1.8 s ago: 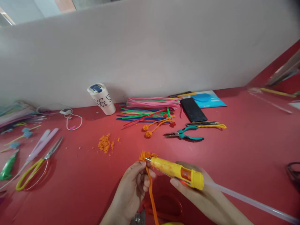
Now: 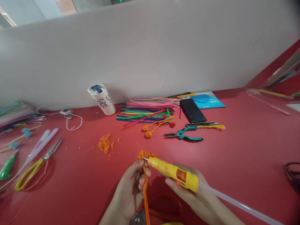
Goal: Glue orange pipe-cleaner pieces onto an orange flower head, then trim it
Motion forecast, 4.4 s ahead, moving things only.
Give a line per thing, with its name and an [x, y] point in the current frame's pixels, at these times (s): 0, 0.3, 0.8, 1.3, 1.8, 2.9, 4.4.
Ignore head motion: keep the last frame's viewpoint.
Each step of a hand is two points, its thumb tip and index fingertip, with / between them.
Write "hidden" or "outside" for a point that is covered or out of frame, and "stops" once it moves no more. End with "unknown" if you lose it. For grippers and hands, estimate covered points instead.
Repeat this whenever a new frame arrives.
yellow hot glue gun: [174, 173] [175, 173] [175, 173] [175, 175] [179, 173] [178, 148] [178, 148]
orange pipe-cleaner flower with stem: [142, 157] [142, 158] [142, 158] [142, 157] [141, 156] [142, 156] [154, 164]
left hand: [143, 162]/[146, 166] [143, 163]/[146, 166] [143, 164]/[146, 165] [143, 164]/[145, 165] [141, 163]/[143, 163] [143, 162]/[146, 165] [157, 170]/[158, 174]

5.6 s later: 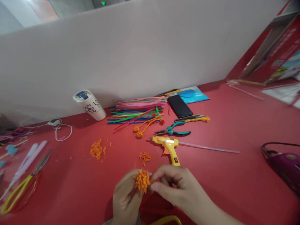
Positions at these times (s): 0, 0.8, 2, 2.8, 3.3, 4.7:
orange pipe-cleaner flower with stem: [142, 180] [143, 181] [147, 166] [147, 166] [147, 167] [143, 183]
small orange pipe-cleaner piece: [149, 183] [149, 183] [150, 168] hidden hidden hidden
left hand: [148, 184]/[147, 177] [143, 183]/[150, 175] [149, 171]/[151, 178] [149, 171]/[148, 179] [149, 173]/[148, 181] [145, 185]/[150, 177]
right hand: [151, 185]/[153, 191] [152, 187]/[153, 191] [155, 170]/[152, 172] [154, 176]/[151, 173] [155, 173]/[153, 178] [153, 185]/[154, 190]

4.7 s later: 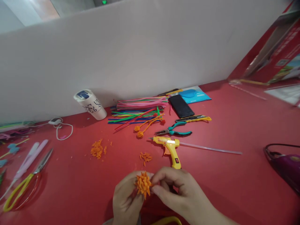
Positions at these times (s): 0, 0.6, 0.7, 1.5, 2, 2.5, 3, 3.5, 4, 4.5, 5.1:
yellow hot glue gun: [169, 145] [169, 145] [169, 145] [169, 145] [169, 145] [169, 145] [169, 145] [169, 145] [166, 136] [177, 160] [167, 172]
orange pipe-cleaner flower with stem: [144, 184] [144, 186] [145, 187] [145, 186] [145, 186] [145, 187] [145, 187] [139, 179] [139, 162] [140, 161] [137, 159]
left hand: [145, 186]/[150, 177] [145, 188]/[151, 179] [145, 188]/[152, 180] [146, 188]/[153, 181] [145, 187]/[153, 180] [146, 188]/[152, 181] [147, 188]/[153, 181] [141, 184]/[146, 184] [140, 170]/[141, 176] [142, 168]/[144, 171] [136, 168]/[138, 167]
right hand: [153, 185]/[155, 191] [154, 187]/[153, 194] [154, 187]/[153, 194] [154, 186]/[153, 196] [154, 187]/[154, 196] [154, 187]/[153, 196] [154, 187]/[153, 196] [170, 151]/[177, 154] [168, 147]/[170, 145] [165, 168]/[166, 169] [159, 177]/[167, 186]

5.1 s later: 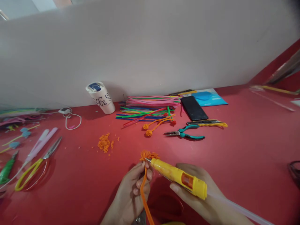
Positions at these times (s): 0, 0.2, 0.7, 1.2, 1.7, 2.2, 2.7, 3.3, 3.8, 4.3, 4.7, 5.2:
yellow hot glue gun: [180, 176] [180, 177] [179, 177] [179, 177] [188, 162] [176, 146] stops
orange pipe-cleaner flower with stem: [145, 157] [145, 157] [145, 158] [145, 158] [143, 156] [139, 154] [142, 155] [143, 155] [139, 153] [154, 163] stops
small orange pipe-cleaner piece: hidden hidden hidden hidden hidden hidden hidden hidden [166, 158] [157, 170] [157, 169] hidden
left hand: [143, 166]/[148, 167] [143, 167]/[148, 167] [143, 167]/[147, 167] [144, 168]/[147, 167] [140, 165]/[142, 167] [137, 161]/[139, 165] [139, 162]/[143, 167] [141, 163]/[143, 168] [137, 161]/[140, 165] [153, 170]/[157, 176] [156, 172]/[159, 178] [155, 171]/[156, 182]
right hand: [170, 180]/[178, 190] [169, 181]/[179, 191] [169, 179]/[177, 190] [168, 181]/[178, 191] [176, 167]/[176, 170] [176, 150]/[185, 162] [158, 160]/[159, 165] [157, 160]/[156, 166] [167, 158]/[166, 158] [163, 169]/[160, 173] [163, 168]/[160, 172] [165, 171]/[160, 174]

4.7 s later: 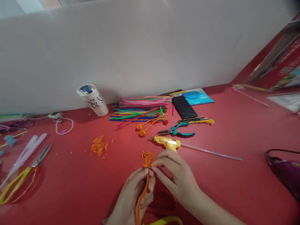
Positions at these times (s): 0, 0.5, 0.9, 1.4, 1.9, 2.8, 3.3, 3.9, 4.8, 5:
orange pipe-cleaner flower with stem: [147, 163] [148, 164] [147, 164] [144, 164] [147, 173] [148, 172] [147, 173] [148, 175] [144, 162] [143, 162]
left hand: [149, 170]/[152, 176] [149, 169]/[149, 180] [150, 169]/[148, 179] [147, 167]/[148, 175] [152, 173]/[152, 186] [148, 174]/[156, 182] [149, 174]/[154, 185] [150, 176]/[153, 188] [149, 170]/[147, 172] [148, 170]/[144, 173]
right hand: [156, 166]/[153, 169] [157, 168]/[153, 172] [157, 169]/[153, 173] [158, 168]/[156, 169] [158, 176]/[158, 182] [157, 176]/[157, 184] [159, 177]/[158, 181] [159, 178]/[159, 184] [172, 149]/[178, 155] [171, 149]/[177, 155]

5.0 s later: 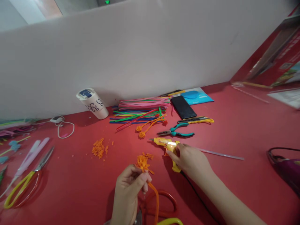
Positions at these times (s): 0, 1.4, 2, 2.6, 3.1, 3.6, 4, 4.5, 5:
yellow hot glue gun: [170, 146] [171, 173] [169, 173] [169, 173] [175, 159] [168, 145] stops
orange pipe-cleaner flower with stem: [142, 164] [137, 158] [136, 158] [137, 157] [133, 156] [131, 157] [132, 158] [128, 158] [132, 158]
left hand: [147, 172]/[143, 175] [139, 164]/[141, 169] [139, 165]/[142, 170] [139, 164]/[140, 170] [134, 164]/[137, 166] [135, 164]/[135, 170] [135, 164]/[136, 171] [133, 164]/[135, 170] [135, 162]/[140, 168]
right hand: [171, 150]/[177, 156] [163, 177]/[171, 187] [163, 176]/[170, 187] [162, 176]/[170, 186] [166, 165]/[167, 169] [167, 150]/[178, 161] [155, 160]/[155, 162] [151, 161]/[150, 166] [154, 168]/[151, 167]

